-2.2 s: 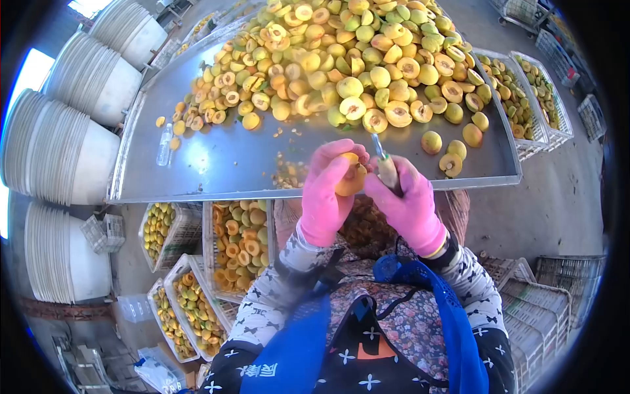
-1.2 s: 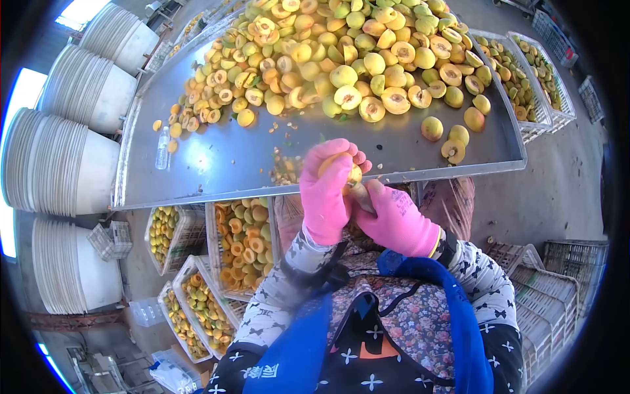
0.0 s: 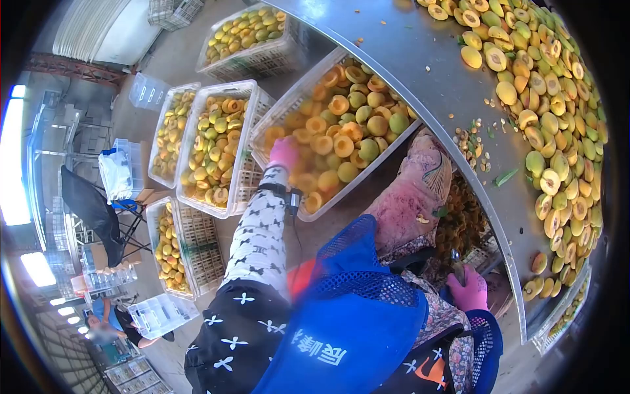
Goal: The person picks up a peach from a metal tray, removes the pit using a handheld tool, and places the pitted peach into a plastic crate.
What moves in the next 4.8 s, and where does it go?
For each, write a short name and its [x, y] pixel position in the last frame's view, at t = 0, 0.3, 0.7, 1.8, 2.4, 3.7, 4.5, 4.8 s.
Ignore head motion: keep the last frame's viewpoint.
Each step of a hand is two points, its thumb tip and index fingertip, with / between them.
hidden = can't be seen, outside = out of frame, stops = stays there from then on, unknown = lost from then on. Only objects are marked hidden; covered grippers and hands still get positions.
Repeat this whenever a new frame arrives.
metal pitting tool with wooden handle: [459, 270] [509, 280] [544, 264] [544, 261] [525, 281] [504, 302] [477, 300] [482, 276]
yellow peach half: [538, 263] [538, 263] [540, 262] [511, 253] [527, 255] [507, 266] [503, 238] [411, 164]
left hand: [294, 149]/[289, 141] [305, 141]/[298, 136] [511, 175]/[517, 160] [540, 252]/[543, 246] [552, 266]/[560, 256] [542, 268]/[527, 273] [533, 223]/[525, 237] [425, 157]/[432, 160]
right hand: [450, 282]/[459, 272] [501, 281]/[505, 285] [540, 270]/[550, 262] [535, 275]/[549, 258] [509, 292]/[526, 284] [485, 320]/[482, 316] [455, 327]/[457, 312] [474, 289]/[472, 284]

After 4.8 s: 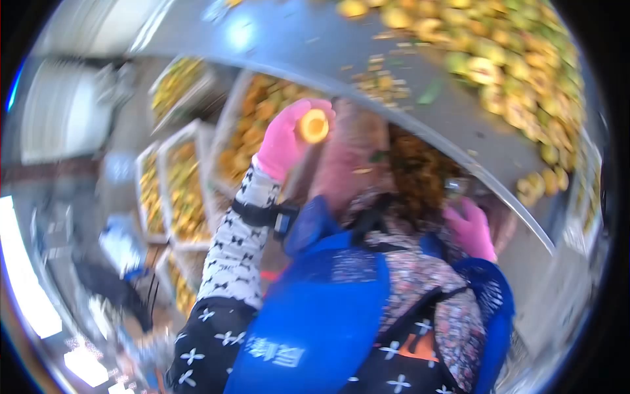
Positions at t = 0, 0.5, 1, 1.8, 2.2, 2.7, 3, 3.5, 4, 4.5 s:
metal pitting tool with wooden handle: [454, 197] [426, 185] [548, 188] [540, 156] [489, 164] [498, 147] [505, 158] [482, 187] [463, 177] [454, 171]
yellow peach half: [527, 190] [527, 190] [535, 187] [453, 119] [446, 128] [443, 141] [455, 152] [439, 131] [444, 149] [442, 153]
left hand: [308, 112]/[322, 112] [267, 192]/[261, 189] [318, 148]/[315, 144] [493, 115]/[500, 117] [474, 104]/[496, 107] [491, 129]/[502, 118] [499, 150]/[510, 142] [477, 114]/[492, 116] [490, 148]/[496, 136] [486, 149]/[492, 136]
right hand: [450, 213]/[448, 210] [418, 199]/[425, 188] [531, 192]/[537, 190] [520, 175]/[530, 158] [475, 181]/[494, 167] [482, 167]/[498, 156] [486, 175]/[499, 166] [472, 199]/[488, 191] [455, 195]/[469, 180] [449, 187]/[461, 175]

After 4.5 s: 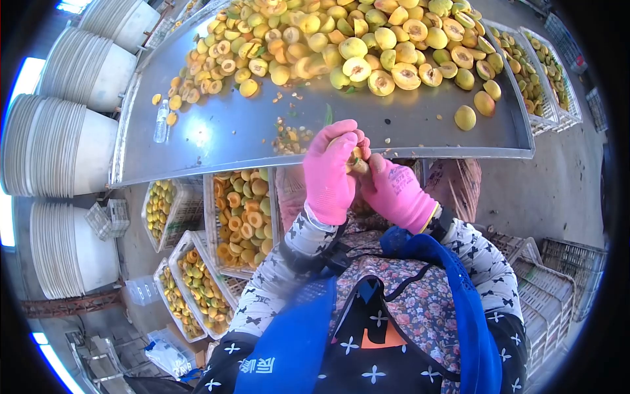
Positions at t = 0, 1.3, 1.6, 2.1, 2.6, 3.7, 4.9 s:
metal pitting tool with wooden handle: [361, 167] [376, 212] [398, 186] [377, 195] [389, 189] [366, 155] [358, 169]
yellow peach half: [353, 160] [350, 160] [257, 198] hidden hidden hidden hidden
yellow peach half: [356, 69] [356, 69] [356, 69] [356, 69] [356, 69] [342, 142] [340, 151]
left hand: [350, 139]/[351, 126] [333, 121]/[361, 143] [252, 190]/[258, 185] [262, 248]/[259, 249] [339, 78]/[333, 59] [346, 150]/[336, 119] [333, 137]/[339, 129]
right hand: [365, 181]/[369, 166] [376, 231]/[378, 232] [402, 199]/[404, 187] [372, 204]/[375, 191] [388, 205]/[390, 184] [360, 172]/[372, 155] [356, 187]/[364, 172]

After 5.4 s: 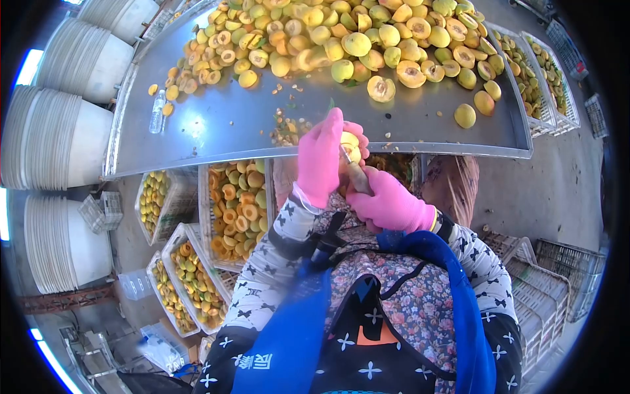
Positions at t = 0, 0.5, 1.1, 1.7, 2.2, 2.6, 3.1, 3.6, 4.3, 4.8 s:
metal pitting tool with wooden handle: [356, 174] [368, 192] [405, 174] [377, 178] [422, 174] [408, 128] [399, 146] [383, 159] [386, 189] [396, 193]
yellow peach half: [381, 89] [381, 89] [381, 89] [381, 89] [398, 90] [384, 106] [377, 132] [374, 128] [351, 136] hidden
left hand: [327, 112]/[353, 128] [336, 117]/[358, 141] [230, 238]/[224, 236] [221, 196]/[218, 195] [395, 97]/[388, 75] [384, 97]/[394, 77] [382, 111]/[387, 102] [367, 94]/[382, 106] [343, 99]/[365, 120] [219, 221]/[210, 215]
right hand: [349, 197]/[352, 190] [366, 221]/[363, 218] [406, 180]/[409, 173] [375, 195]/[381, 181] [419, 187]/[421, 173] [401, 144]/[413, 117] [396, 160]/[406, 147] [378, 177]/[386, 167] [383, 210]/[384, 210] [396, 205]/[399, 189]

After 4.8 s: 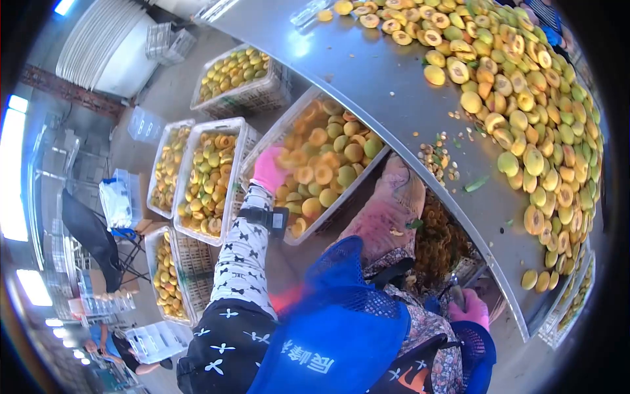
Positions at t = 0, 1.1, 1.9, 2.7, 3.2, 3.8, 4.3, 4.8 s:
metal pitting tool with wooden handle: [457, 295] [445, 276] [516, 267] [482, 284] [477, 294] [467, 271] [461, 257] [458, 262]
yellow peach half: [471, 101] [471, 101] [514, 230] [501, 267] [490, 269] [430, 207] hidden hidden
left hand: [291, 160]/[287, 146] [401, 91]/[395, 75] [529, 216]/[534, 207] [525, 244]/[520, 252] [516, 254]/[505, 258] [443, 197]/[446, 195] [295, 169]/[282, 160] [288, 151]/[286, 155]
right hand: [450, 304]/[460, 292] [436, 288]/[447, 271] [502, 276]/[524, 265] [466, 294]/[474, 290] [460, 308]/[456, 303] [454, 286]/[460, 283] [456, 267]/[459, 260] [454, 270]/[462, 263]

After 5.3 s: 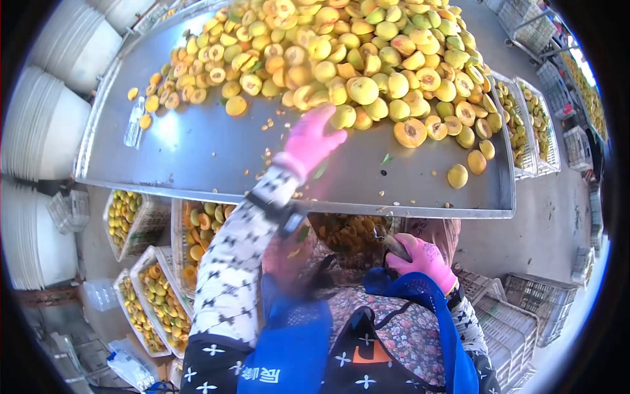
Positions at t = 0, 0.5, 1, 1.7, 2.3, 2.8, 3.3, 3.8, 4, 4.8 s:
metal pitting tool with wooden handle: [393, 245] [404, 216] [407, 220] [385, 231] [368, 240] [367, 246] [371, 248] [393, 228] [399, 246] [351, 241]
yellow peach half: hidden [367, 169] [361, 206] [371, 229] [368, 223] [367, 221] [372, 222] [249, 234] [193, 249] hidden
left hand: [337, 134]/[327, 110] [357, 155]/[367, 146] [351, 200]/[370, 166] [379, 211]/[379, 195] [356, 185]/[375, 193] [361, 192]/[370, 197] [360, 188]/[380, 200] [246, 215]/[257, 215] [203, 247]/[193, 239] [205, 222]/[199, 222]
right hand: [393, 260]/[399, 238] [402, 235]/[404, 211] [396, 234]/[407, 208] [383, 242]/[392, 230] [359, 263]/[367, 250] [357, 270]/[360, 263] [361, 277]/[359, 273] [394, 244]/[400, 229] [396, 254]/[400, 240] [348, 255]/[354, 232]

